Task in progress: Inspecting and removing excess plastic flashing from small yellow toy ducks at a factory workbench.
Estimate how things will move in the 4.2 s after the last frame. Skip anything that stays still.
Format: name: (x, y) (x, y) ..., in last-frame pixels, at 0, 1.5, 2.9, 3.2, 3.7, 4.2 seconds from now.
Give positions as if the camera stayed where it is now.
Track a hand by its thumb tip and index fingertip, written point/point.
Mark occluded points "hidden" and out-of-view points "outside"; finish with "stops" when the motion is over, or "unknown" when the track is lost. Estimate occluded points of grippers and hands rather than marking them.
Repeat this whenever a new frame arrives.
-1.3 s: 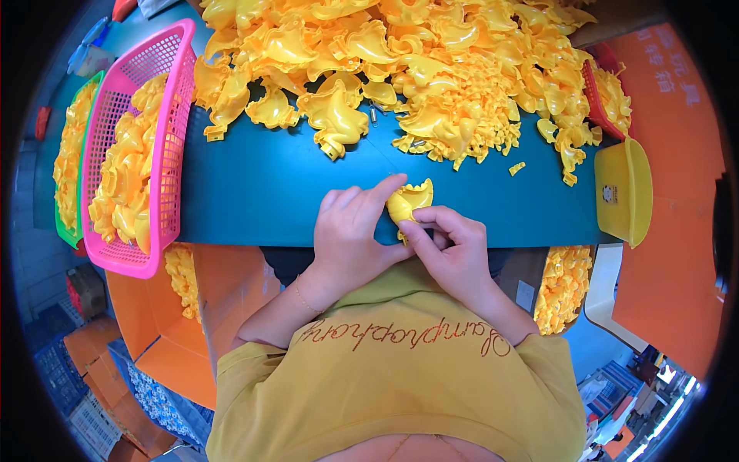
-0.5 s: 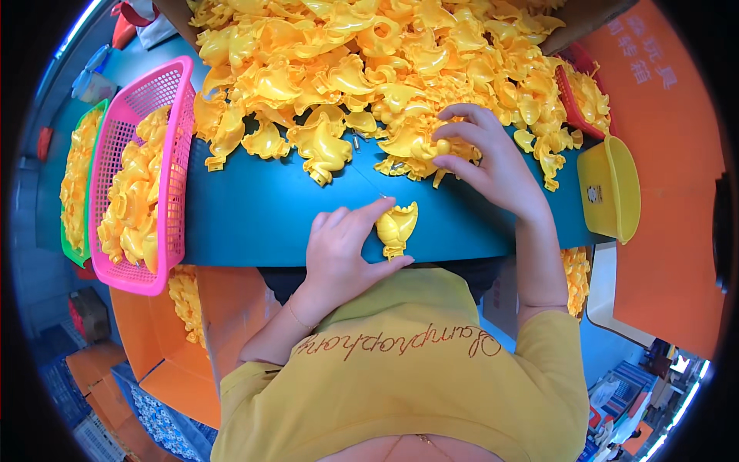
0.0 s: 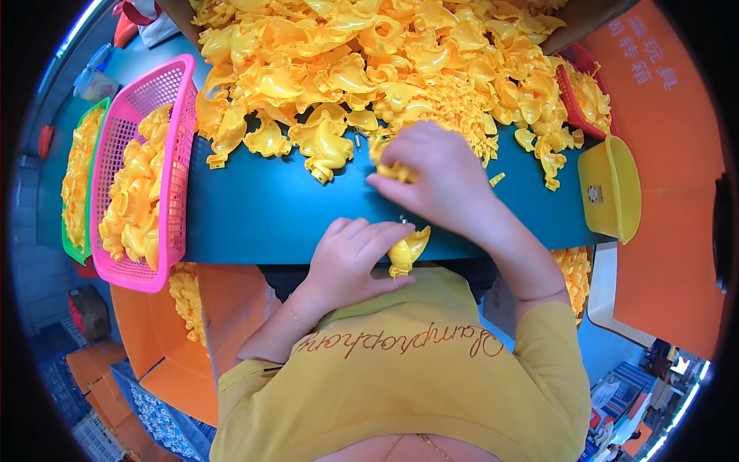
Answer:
yellow duck body half: (408, 248) (413, 238) (411, 240) (414, 237) (418, 236) (412, 241)
yellow duck body half: (395, 165) (380, 188) stops
yellow duck body half: hidden (467, 219) (426, 241) (450, 215) stops
rounded yellow duck belly piece: (398, 252) (403, 239) stops
left hand: (408, 277)/(407, 230) (420, 270)/(407, 214) (410, 270)/(406, 209) (417, 267)/(406, 206) (409, 268)/(405, 218) (412, 273)/(397, 217)
right hand: (378, 182)/(395, 167) (452, 228)/(461, 194) (425, 281)/(425, 219) (441, 249)/(454, 200) (405, 261)/(409, 260) (448, 239)/(459, 210)

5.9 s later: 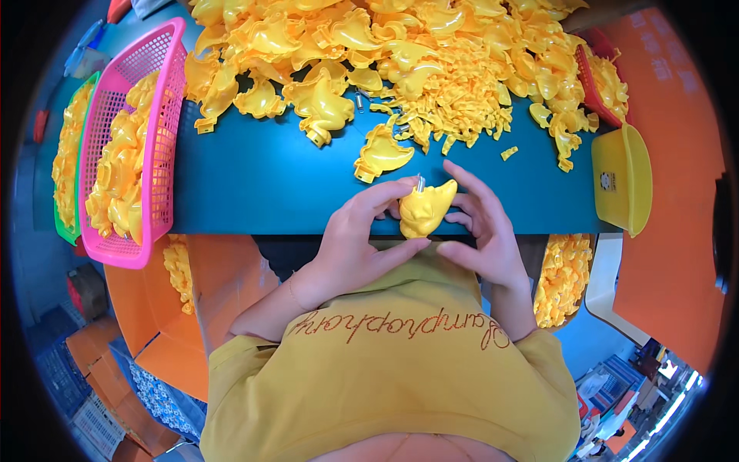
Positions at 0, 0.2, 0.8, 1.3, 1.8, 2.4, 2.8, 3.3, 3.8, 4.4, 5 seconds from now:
yellow duck body half: (420, 211) (428, 213) (422, 222) (428, 238) (107, 193) (96, 191) (109, 234) stops
yellow duck body half: (381, 154) (381, 154) (381, 154) (381, 154) (381, 154) (381, 154) (381, 154) (370, 155) (387, 155) (406, 205) (406, 209)
yellow duck body half: (430, 209) (438, 211) (431, 222) (435, 237) (107, 192) (95, 191) (90, 246) hidden hidden hidden hidden
small yellow plastic strip: (509, 152) (509, 152) (509, 152) (509, 152) (513, 159) (517, 166) (511, 156) (473, 189) (468, 218) (416, 189) hidden
left hand: (421, 244)/(411, 182) (418, 245)/(421, 184) (420, 249)/(417, 194) (425, 260)/(409, 224) (99, 217)/(130, 194) (87, 206)/(96, 163) (272, 192)/(260, 163) (378, 211)/(380, 192) (388, 202)/(382, 181) (411, 251)/(409, 226) (406, 242)/(394, 177)
right hand: (432, 243)/(439, 182) (435, 235)/(437, 191) (416, 250)/(419, 210) (445, 251)/(438, 216) (503, 168)/(505, 149) (524, 178)/(525, 164) (518, 163)/(520, 158) (472, 220)/(483, 191) (467, 225)/(471, 215) (422, 197)/(423, 189) (433, 206)/(421, 184)

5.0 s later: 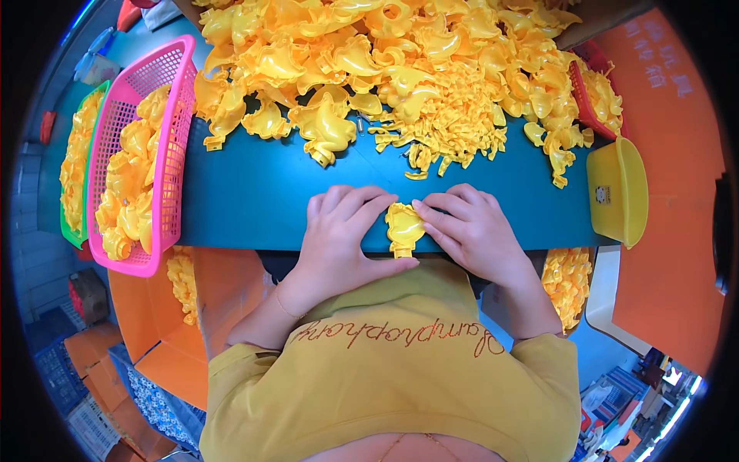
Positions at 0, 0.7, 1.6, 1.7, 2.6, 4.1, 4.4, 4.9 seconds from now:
rounded yellow duck belly piece: (535, 133) (535, 133) (535, 133) (535, 133) (535, 133) (422, 220) (412, 219) (412, 219)
left hand: (405, 260)/(393, 197) (404, 262)/(402, 202) (406, 263)/(404, 202) (406, 264)/(404, 203) (405, 260)/(392, 205) (415, 249)/(415, 196) stops
right hand: (430, 225)/(419, 204) (416, 157)/(412, 149) (414, 200)/(413, 204) (409, 202)/(408, 202) (400, 215)/(396, 190) (429, 238)/(425, 220) (419, 233)/(418, 215) (419, 228)/(417, 212)

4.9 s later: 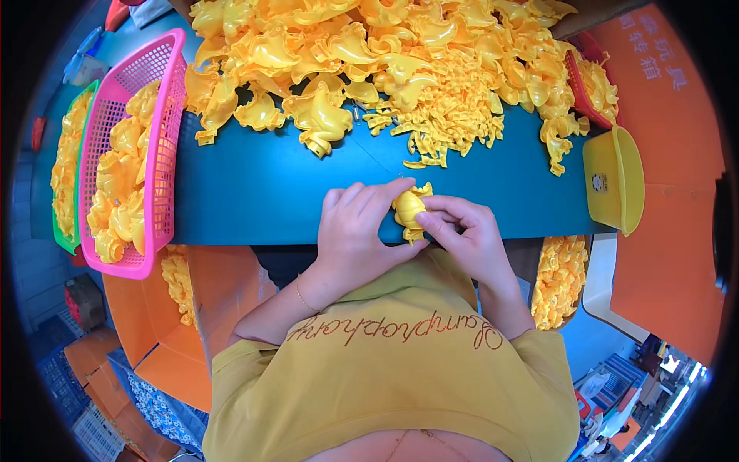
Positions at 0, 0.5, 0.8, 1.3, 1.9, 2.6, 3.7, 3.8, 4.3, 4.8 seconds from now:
yellow duck body half: (412, 209) (414, 209) (408, 209) (406, 210) (405, 212) (405, 214) (410, 223) (414, 231) (421, 229) (110, 174)
yellow duck body half: (558, 149) (558, 149) (558, 149) (565, 157) (503, 193) (417, 215) (421, 221) (424, 230) (428, 230) (109, 174)
small metal pin: hidden hidden hidden hidden hidden hidden (407, 224) (426, 237) (448, 218) hidden
left hand: (416, 234)/(414, 187) (413, 237)/(410, 186) (409, 241)/(408, 185) (405, 244)/(399, 184) (400, 250)/(400, 186) (406, 244)/(410, 180) (405, 251)/(406, 197) (408, 257)/(409, 204) (414, 250)/(400, 222) (103, 197)/(139, 180)
right hand: (418, 217)/(414, 201) (409, 227)/(410, 206) (406, 225)/(411, 205) (549, 159)/(568, 147) (500, 221)/(509, 169) (418, 253)/(416, 200) (420, 236)/(419, 201) (412, 243)/(412, 208) (427, 230)/(420, 208) (422, 207)/(420, 183)

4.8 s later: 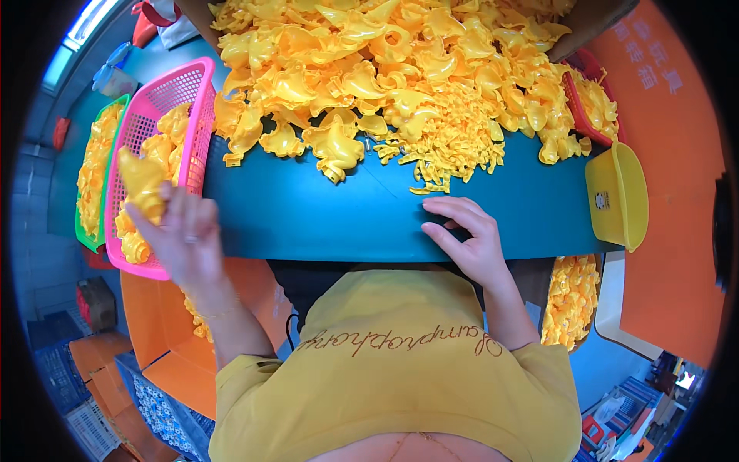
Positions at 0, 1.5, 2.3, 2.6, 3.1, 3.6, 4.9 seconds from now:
yellow duck body half: (337, 149) (334, 172) (388, 228) (388, 232) (393, 235) stops
left hand: (135, 204)/(171, 194) (325, 180)/(325, 153) (395, 261)/(386, 203) (400, 267)/(385, 204) (406, 268)/(383, 213) (405, 269)/(384, 213) (397, 275)/(396, 209)
right hand: (426, 230)/(424, 208) (428, 214)/(419, 201) (408, 223)/(409, 217) (407, 232)/(403, 225) (413, 225)/(409, 218) (407, 201)/(400, 189) (406, 214)/(403, 212)

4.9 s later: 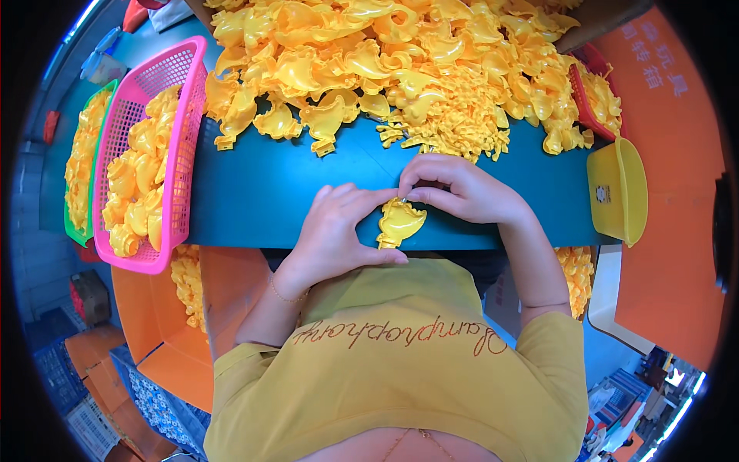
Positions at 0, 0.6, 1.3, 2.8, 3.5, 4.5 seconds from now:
yellow duck body half: (400, 223) (394, 223) (403, 220) (404, 219) (408, 216) (413, 215)
rounded yellow duck belly piece: hidden hidden hidden (490, 189) (443, 215) (407, 213)
left hand: (399, 263)/(399, 195) (406, 264)/(396, 192) (407, 256)/(401, 194) (404, 251)/(404, 190) (409, 249)/(404, 189) (415, 240)/(407, 185)
right hand: (410, 200)/(407, 197) (389, 210)/(392, 190) (512, 120)/(521, 112) (482, 204)/(480, 188) (444, 232)/(448, 203) (410, 232)/(409, 206)

